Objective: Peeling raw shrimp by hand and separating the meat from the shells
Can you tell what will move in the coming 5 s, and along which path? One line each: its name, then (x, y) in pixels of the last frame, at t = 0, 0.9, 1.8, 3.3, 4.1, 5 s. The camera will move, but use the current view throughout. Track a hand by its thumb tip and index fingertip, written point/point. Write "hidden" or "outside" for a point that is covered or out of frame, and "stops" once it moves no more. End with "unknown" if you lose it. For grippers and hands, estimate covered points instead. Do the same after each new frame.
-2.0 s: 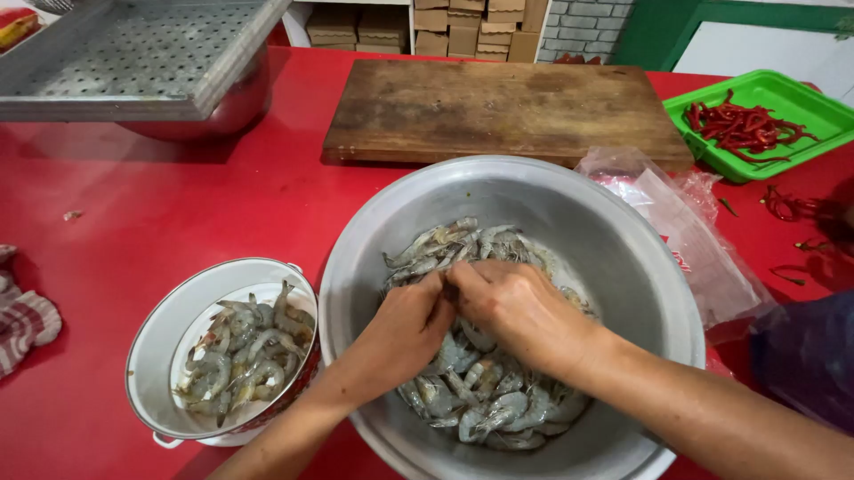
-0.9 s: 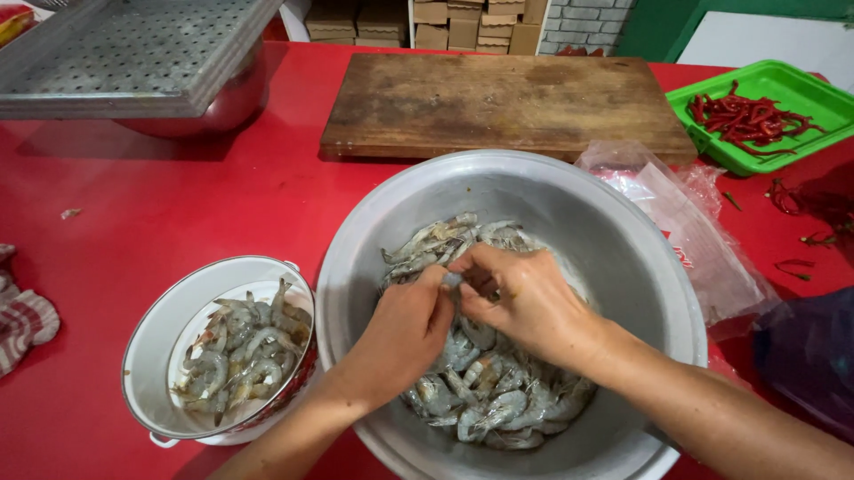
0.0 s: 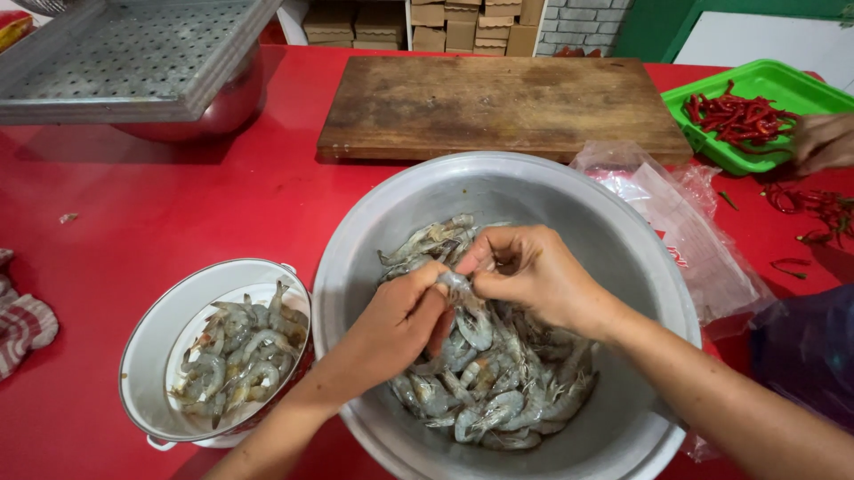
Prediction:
left hand: (446, 288)/(434, 313) (471, 293)/(442, 287) (440, 286)/(427, 311) (445, 298)/(446, 322) (445, 290)/(435, 317) (453, 298)/(443, 321)
right hand: (475, 278)/(462, 278) (460, 275)/(459, 263) (468, 280)/(463, 279) (450, 287)/(455, 276) (470, 282)/(459, 274) (467, 293)/(445, 286)

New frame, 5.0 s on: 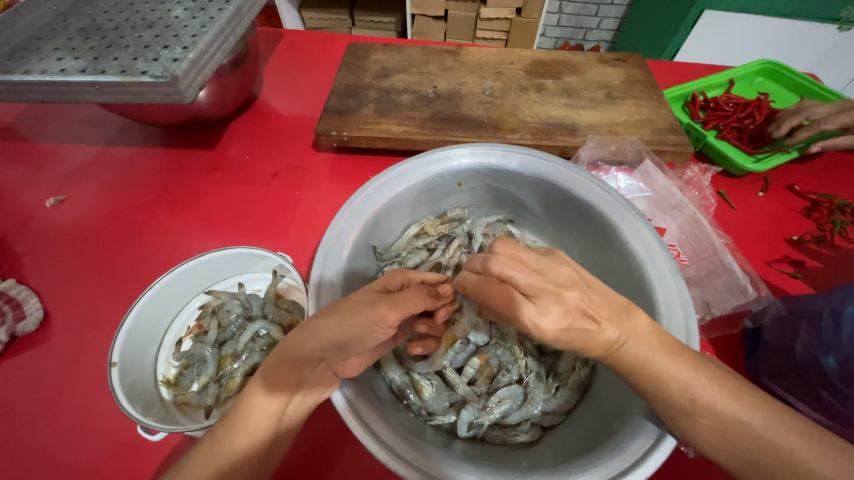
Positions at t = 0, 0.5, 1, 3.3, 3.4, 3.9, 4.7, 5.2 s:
raw grey shrimp: (451, 288) (442, 280) (443, 285) hidden (192, 351) hidden hidden hidden
right hand: (472, 290)/(450, 282) (470, 282)/(444, 272) (474, 291)/(452, 281) (723, 316)/(707, 305) (694, 301)/(682, 279) (684, 334)/(682, 295) (518, 276)/(500, 274) (498, 290)/(494, 274)

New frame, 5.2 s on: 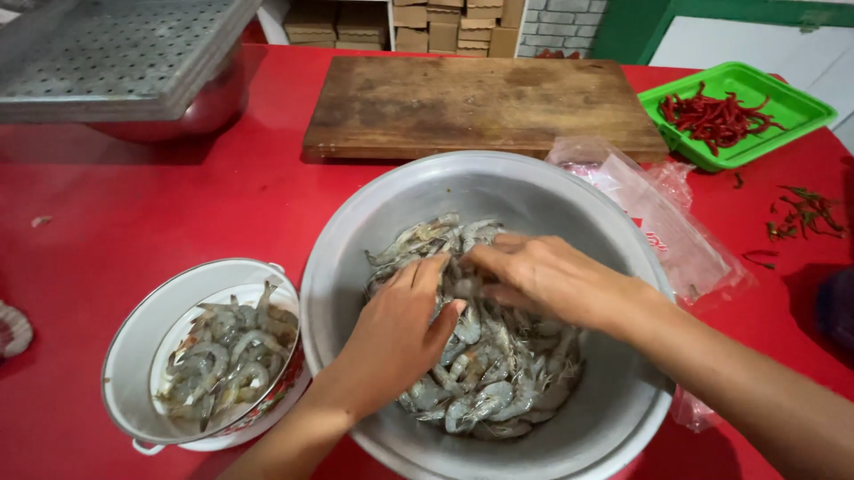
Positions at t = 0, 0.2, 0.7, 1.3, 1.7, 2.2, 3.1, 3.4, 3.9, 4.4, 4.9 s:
raw grey shrimp: (463, 277) (454, 293) (450, 287) (455, 289) (450, 301) (457, 296) (463, 287) (465, 284) (463, 288) (450, 281) (439, 279)
left hand: (458, 302)/(447, 257) (449, 303)/(444, 304) (449, 300)/(446, 319) (443, 301)/(433, 328) (460, 313)/(450, 339) (462, 304)/(444, 314) (460, 301)/(451, 289) (466, 300)/(458, 290) (460, 302)/(450, 300) (450, 295)/(447, 292) (448, 286)/(450, 289)
right hand: (485, 292)/(482, 276) (463, 309)/(463, 283) (466, 305)/(471, 287) (484, 286)/(478, 267) (465, 296)/(464, 278) (460, 298)/(465, 293) (464, 293)/(464, 281) (472, 285)/(474, 279) (468, 293)/(468, 287) (470, 289)/(466, 273) (472, 284)/(476, 271)

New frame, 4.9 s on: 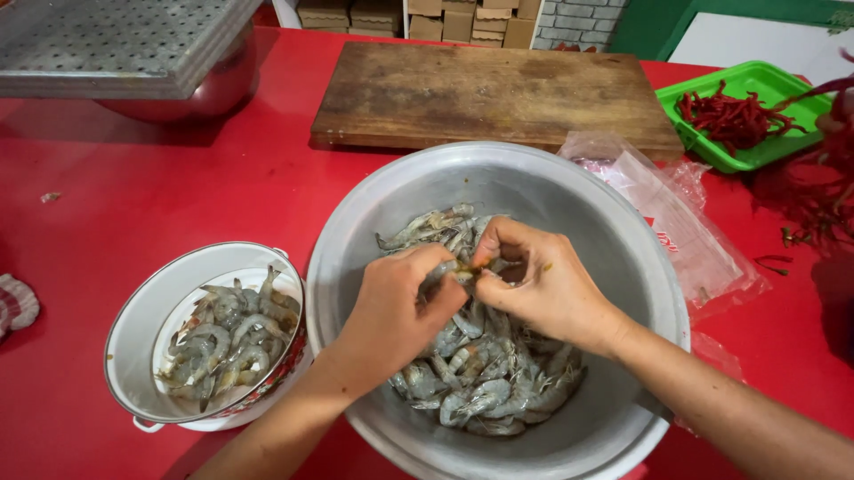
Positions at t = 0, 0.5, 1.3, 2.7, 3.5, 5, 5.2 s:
raw grey shrimp: (444, 272) (431, 270) (449, 281) (442, 293) (443, 276) (434, 272) (433, 272)
shrimp head and shell scraps: (488, 271) (489, 268) (478, 281) (760, 351) hidden hidden hidden
left hand: (454, 279)/(455, 283) (443, 274)/(447, 291) (450, 290)/(445, 294) (454, 298)/(438, 305) (445, 286)/(428, 303) (436, 284)/(438, 308) (437, 282)/(442, 313)
right hand: (478, 279)/(482, 266) (479, 275)/(480, 261) (460, 287)/(459, 284) (775, 323)/(774, 313) (676, 300)/(680, 309) (449, 290)/(457, 285) (445, 284)/(451, 285)

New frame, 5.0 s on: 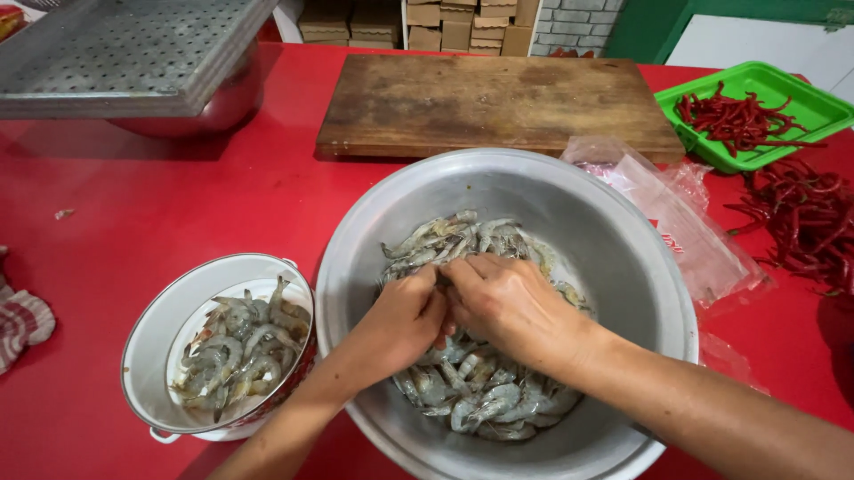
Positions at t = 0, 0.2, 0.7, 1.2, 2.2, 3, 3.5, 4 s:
raw grey shrimp: (440, 280) (440, 281) (440, 277) (445, 277) (456, 279) (450, 265) (444, 267) (433, 264)
left hand: (443, 292)/(446, 316) (444, 291)/(449, 320) (446, 288)/(447, 318) (451, 292)/(457, 294) (448, 276)/(462, 285) (452, 282)/(444, 278) (443, 275)/(437, 289) (432, 268)/(431, 291)
right hand: (456, 298)/(463, 293) (452, 292)/(457, 293) (459, 289)/(454, 275) (466, 288)/(457, 271) (470, 276)/(463, 266) (464, 276)/(464, 262) (458, 282)/(463, 272) (481, 263)/(476, 261)

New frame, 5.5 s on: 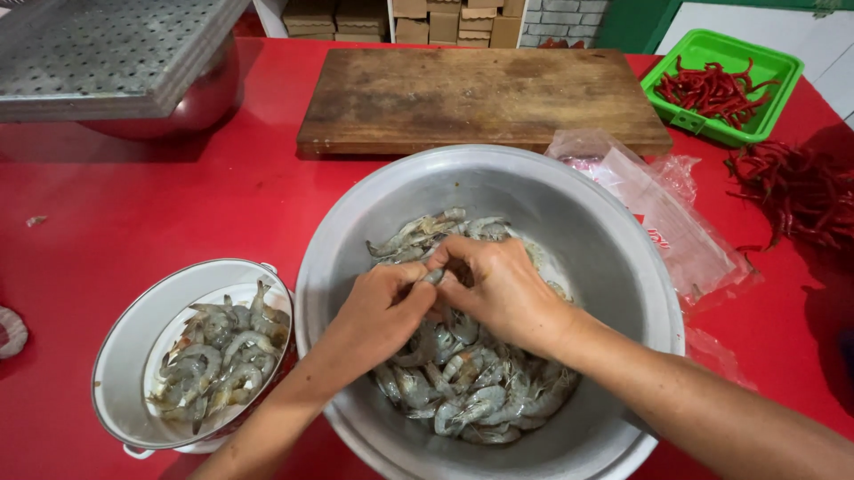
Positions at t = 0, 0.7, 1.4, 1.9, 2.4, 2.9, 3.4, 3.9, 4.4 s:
raw grey shrimp: (434, 276) (427, 273) (434, 280) (426, 270) (427, 272) (429, 270) (436, 262) (439, 264) (426, 258)
left hand: (429, 283)/(418, 313) (430, 283)/(433, 309) (428, 277)/(441, 301) (431, 271)/(429, 296) (431, 278)/(426, 297) (435, 280)/(439, 290) (448, 291)/(426, 271) (444, 284)/(429, 287) (420, 256)/(427, 283)
right hand: (440, 282)/(436, 276) (439, 275)/(433, 264) (445, 266)/(439, 262) (433, 283)/(442, 262) (438, 283)/(438, 263) (450, 273)/(445, 264) (445, 256)/(450, 249) (436, 270)/(444, 255) (454, 258)/(446, 248)

